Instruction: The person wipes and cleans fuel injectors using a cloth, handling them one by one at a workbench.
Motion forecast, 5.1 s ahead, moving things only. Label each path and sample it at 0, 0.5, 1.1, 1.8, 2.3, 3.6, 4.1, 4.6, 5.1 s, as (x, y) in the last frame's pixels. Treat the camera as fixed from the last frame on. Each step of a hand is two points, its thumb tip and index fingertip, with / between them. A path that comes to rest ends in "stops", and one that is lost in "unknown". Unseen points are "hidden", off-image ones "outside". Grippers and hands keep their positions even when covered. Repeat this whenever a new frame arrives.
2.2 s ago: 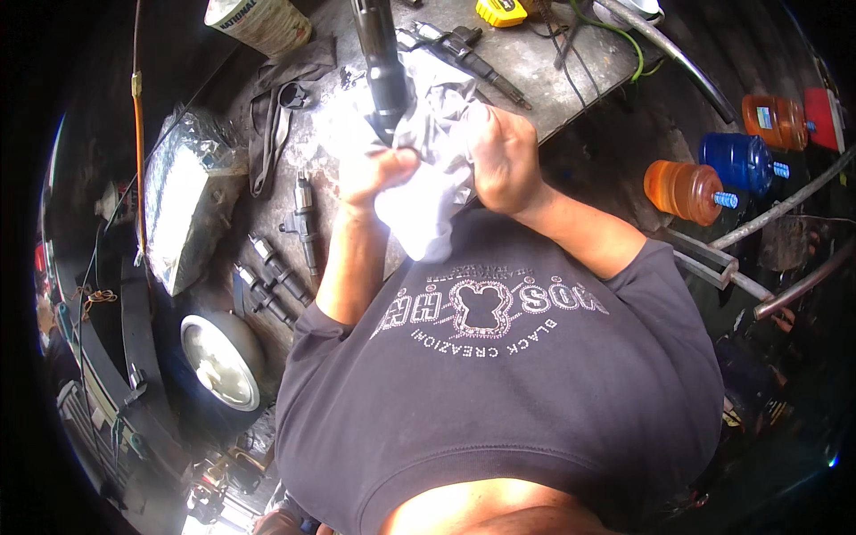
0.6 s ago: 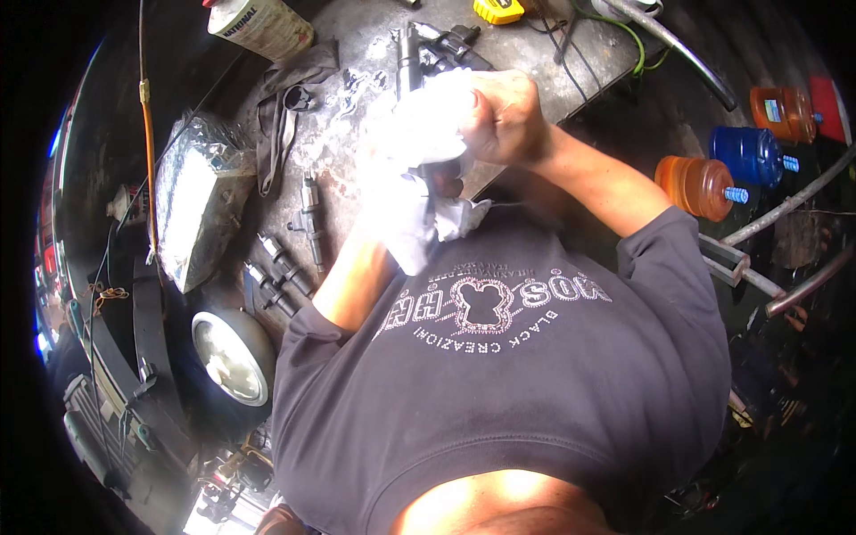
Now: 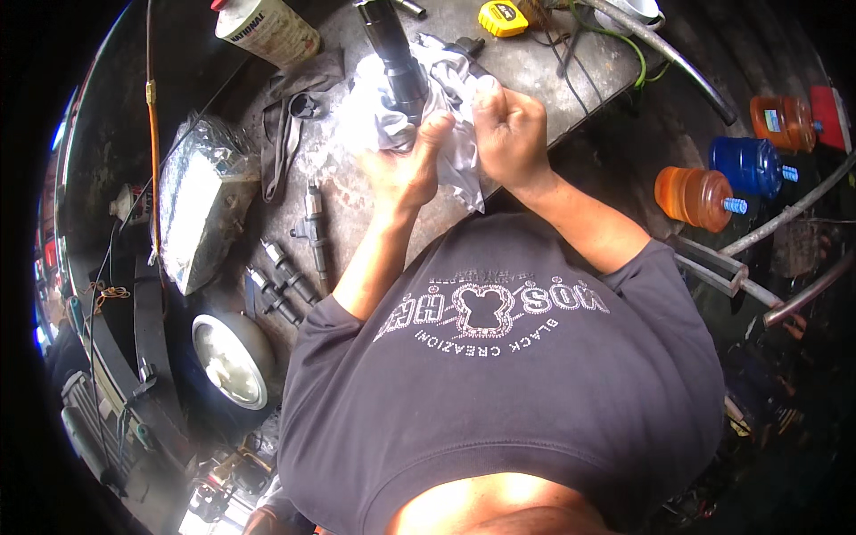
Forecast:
dark metal fuel injector: (405, 88) (472, 95) (404, 87) (413, 99) (436, 93) (435, 117) (450, 99) (484, 128) (560, 87)
white cloth: (435, 107) (456, 165) (450, 144) (443, 158) (409, 186) (452, 172) (430, 133) (455, 170) (350, 124)
left hand: (455, 115)/(419, 94) (414, 198)/(383, 71) (422, 100)/(411, 97) (435, 119)/(433, 103) (425, 124)/(428, 93) (460, 173)/(470, 154) (458, 155)/(452, 112) (480, 195)/(487, 134) (314, 151)/(315, 105)
right hand: (476, 88)/(483, 124) (482, 94)/(476, 75) (465, 109)/(480, 135) (458, 126)/(476, 143) (438, 140)/(456, 149) (473, 115)/(484, 134) (434, 112)/(439, 82) (452, 73)/(498, 85) (640, 15)/(643, 45)

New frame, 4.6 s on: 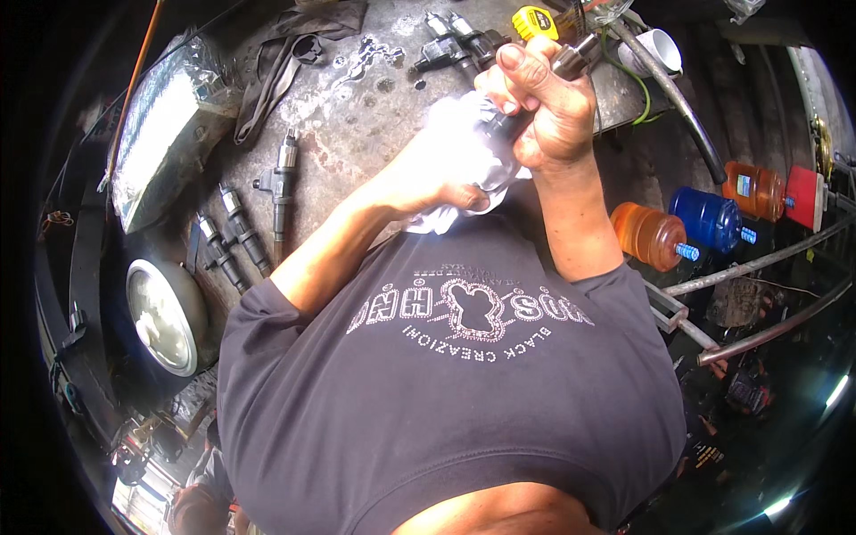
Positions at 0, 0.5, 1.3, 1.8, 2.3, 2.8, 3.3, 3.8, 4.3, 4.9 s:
dark metal fuel injector: (508, 120) (592, 106) (575, 104) (570, 107) (602, 99) (585, 103) (557, 123) (530, 141) (526, 146) (531, 130)
white cloth: (457, 154) (365, 75) (463, 128) (464, 132) (451, 135) (460, 140) (448, 147) (469, 145) (466, 146) (436, 105)
left hand: (477, 186)/(498, 127) (321, 92)/(332, 45) (472, 155)/(468, 113) (469, 119)/(471, 93) (407, 109)/(434, 82) (404, 132)/(441, 102) (448, 127)/(448, 94) (460, 167)/(496, 136) (476, 183)/(487, 153) (416, 89)/(438, 65)
right hand: (507, 58)/(543, 85) (689, 73)/(683, 99) (678, 65)/(672, 107) (689, 80)/(676, 123) (716, 86)/(699, 128) (668, 74)/(660, 98) (674, 96)/(673, 120) (624, 102)/(606, 114) (611, 101)/(595, 123) (605, 88)/(597, 119)

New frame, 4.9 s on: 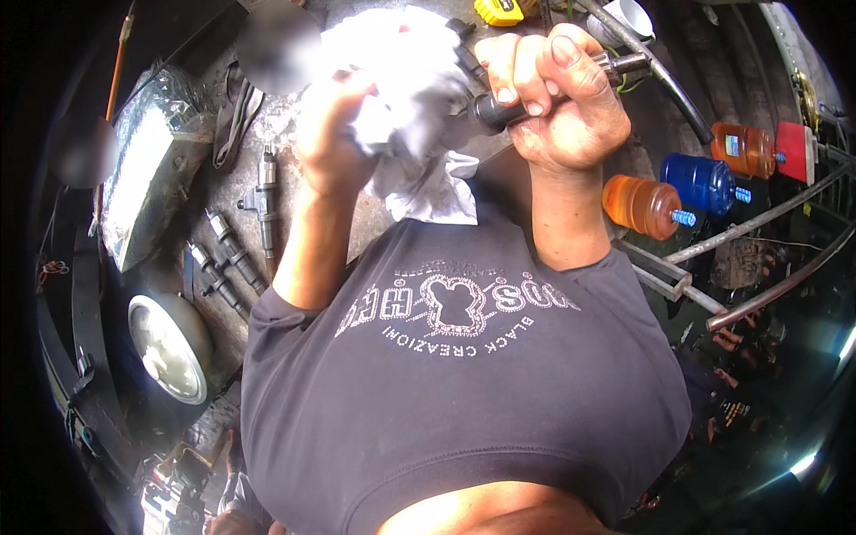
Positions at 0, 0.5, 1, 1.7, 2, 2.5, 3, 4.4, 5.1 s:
dark metal fuel injector: (498, 111) (508, 114) (551, 95) (460, 90) (373, 69) (378, 108) (513, 143) (465, 155) (398, 147)
white cloth: (401, 100) (441, 117) (436, 152) (436, 128) (440, 120) (476, 99) (513, 112) (474, 79) (402, 85)
left hand: (379, 87)/(399, 60) (482, 123)/(484, 102) (470, 98)/(480, 98) (493, 152)/(475, 86) (395, 66)/(413, 50) (384, 115)/(417, 79) (519, 105)/(522, 98) (475, 189)/(473, 189) (427, 205)/(407, 200)
right hand: (568, 56)/(566, 90) (539, 69)/(526, 76) (493, 103)/(497, 107) (495, 30)/(472, 18) (468, 154)/(476, 82) (526, 83)/(501, 57) (528, 101)/(487, 97) (482, 63)/(451, 49) (434, 17)/(383, 25)

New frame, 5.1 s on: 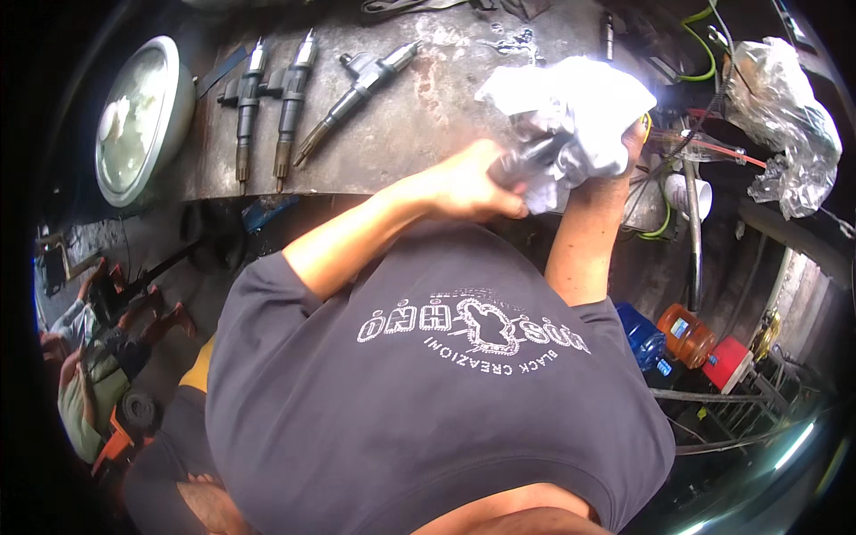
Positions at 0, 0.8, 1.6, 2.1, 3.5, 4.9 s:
dark metal fuel injector: (538, 152) (513, 164) (516, 170) (523, 162) (503, 198) (550, 159)
white cloth: (575, 118) (657, 180) (615, 163) (572, 163) (591, 199) (623, 187)
left hand: (516, 209)/(504, 192) (469, 245)/(460, 221) (473, 245)/(465, 223) (487, 223)/(491, 200) (425, 230)/(430, 203) (465, 193)/(481, 155)
right hand: (640, 107)/(611, 76) (661, 157)/(636, 126) (670, 152)/(657, 120) (642, 183)/(593, 124) (616, 201)/(609, 196) (652, 170)/(657, 160)

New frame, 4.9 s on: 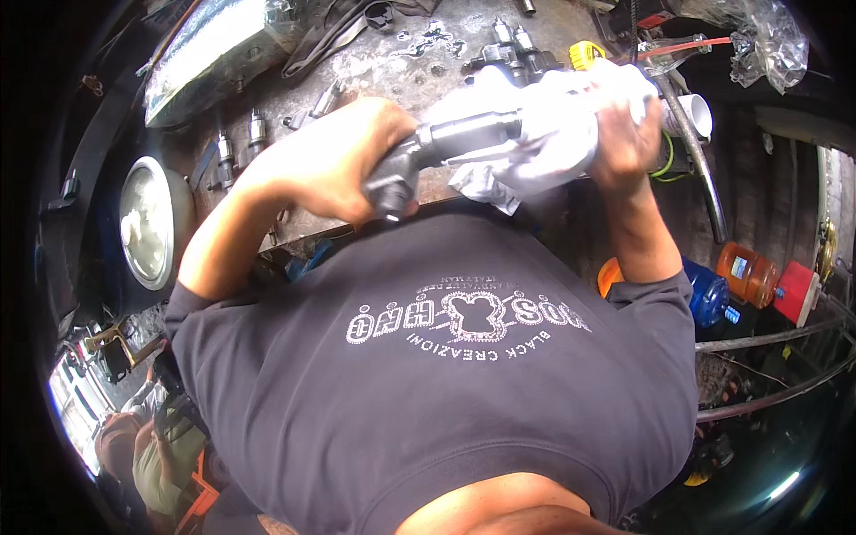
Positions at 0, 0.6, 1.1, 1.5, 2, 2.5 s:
dark metal fuel injector: (461, 136) (420, 95) (405, 104) (411, 136) (445, 107) (468, 121)
white cloth: (548, 131) (568, 130) (601, 110) (539, 131) (502, 159) (455, 171)
left hand: (389, 202)/(392, 163) (429, 177)/(397, 160) (429, 195)/(403, 174) (439, 201)/(411, 188) (445, 183)/(435, 158) (449, 214)/(445, 157)
right hand: (574, 98)/(571, 84) (667, 99)/(634, 76) (668, 78)/(597, 37) (570, 133)/(512, 108) (489, 156)/(469, 128) (454, 173)/(452, 153)

